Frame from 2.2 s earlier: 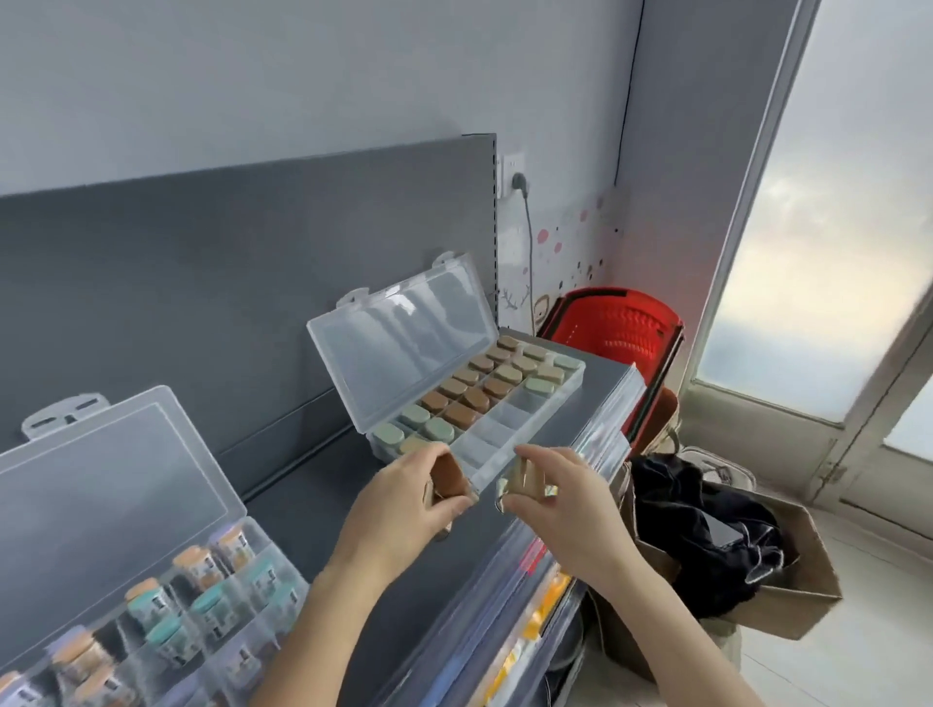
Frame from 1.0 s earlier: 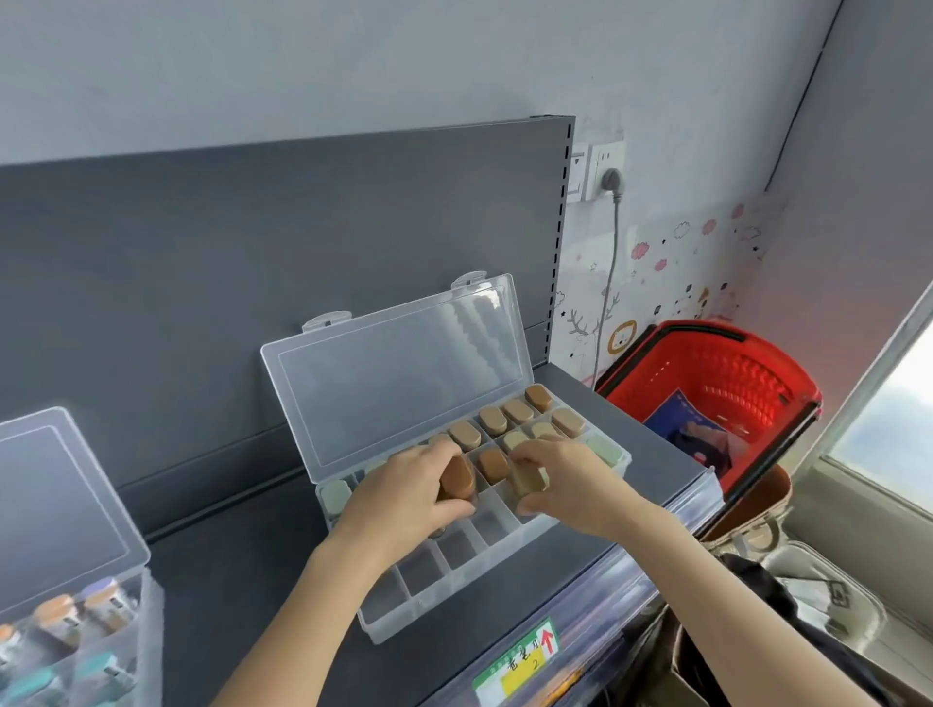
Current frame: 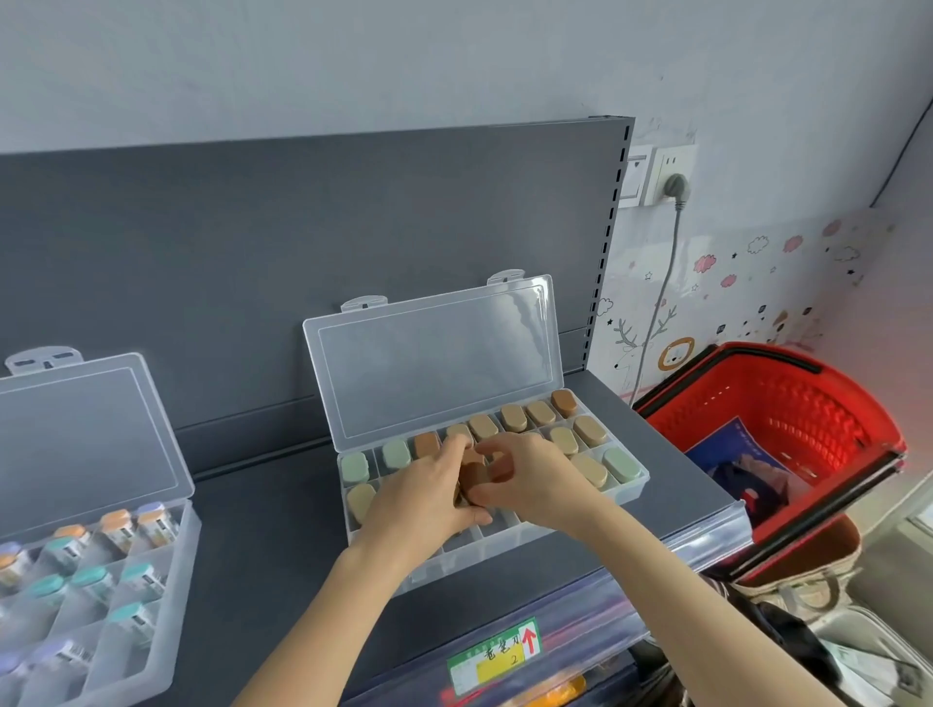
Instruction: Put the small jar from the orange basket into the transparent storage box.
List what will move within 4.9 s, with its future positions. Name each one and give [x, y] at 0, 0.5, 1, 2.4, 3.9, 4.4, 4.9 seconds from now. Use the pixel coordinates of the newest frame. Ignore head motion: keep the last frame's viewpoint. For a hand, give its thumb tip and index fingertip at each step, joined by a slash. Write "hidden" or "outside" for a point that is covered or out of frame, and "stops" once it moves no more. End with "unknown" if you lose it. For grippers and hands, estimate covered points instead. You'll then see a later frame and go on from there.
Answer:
small jar with brown lid: [472, 481] [485, 508] [494, 506] stops
left hand: [498, 504]/[476, 442] [484, 517]/[462, 490] [467, 517]/[465, 468] [228, 688]/[171, 595] unknown
right hand: [469, 486]/[468, 451] [485, 499]/[477, 485] [502, 472]/[481, 457] [255, 634]/[266, 553] unknown

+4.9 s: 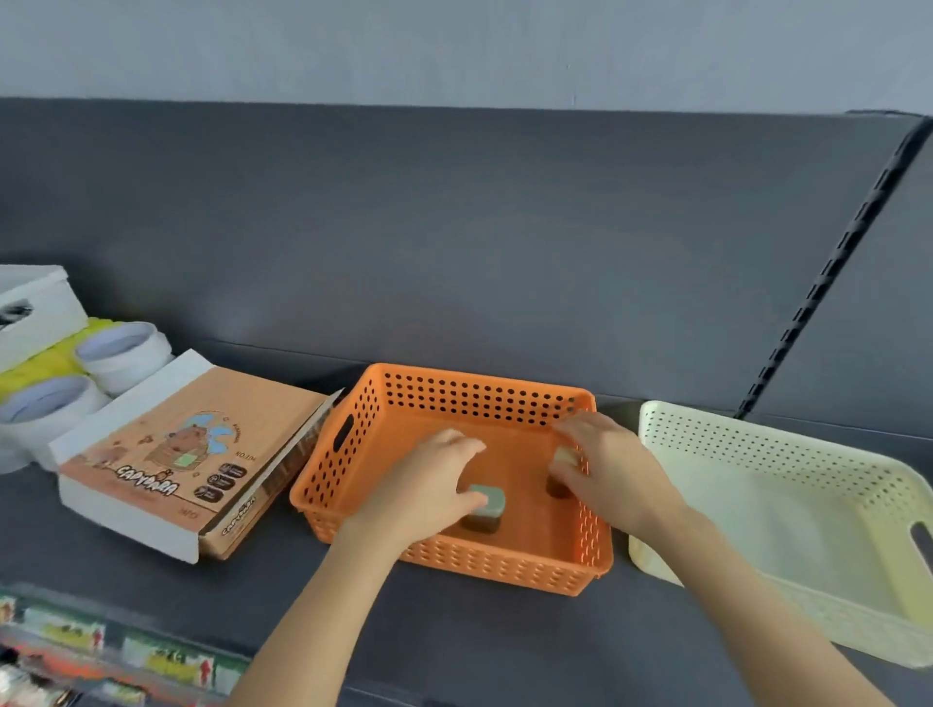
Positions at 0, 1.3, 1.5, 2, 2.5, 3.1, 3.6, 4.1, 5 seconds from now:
small jar with green lid: [484, 507] [510, 449] [577, 467] outside outside outside outside outside hidden
small brown jar with tan lid: [563, 471] [618, 463] [700, 505] outside outside hidden outside outside hidden
left hand: [490, 486]/[492, 428] [519, 465]/[518, 439] [588, 485]/[586, 451] outside outside outside outside outside outside
right hand: [554, 458]/[547, 427] [608, 482]/[607, 420] [682, 521]/[702, 457] outside outside unknown

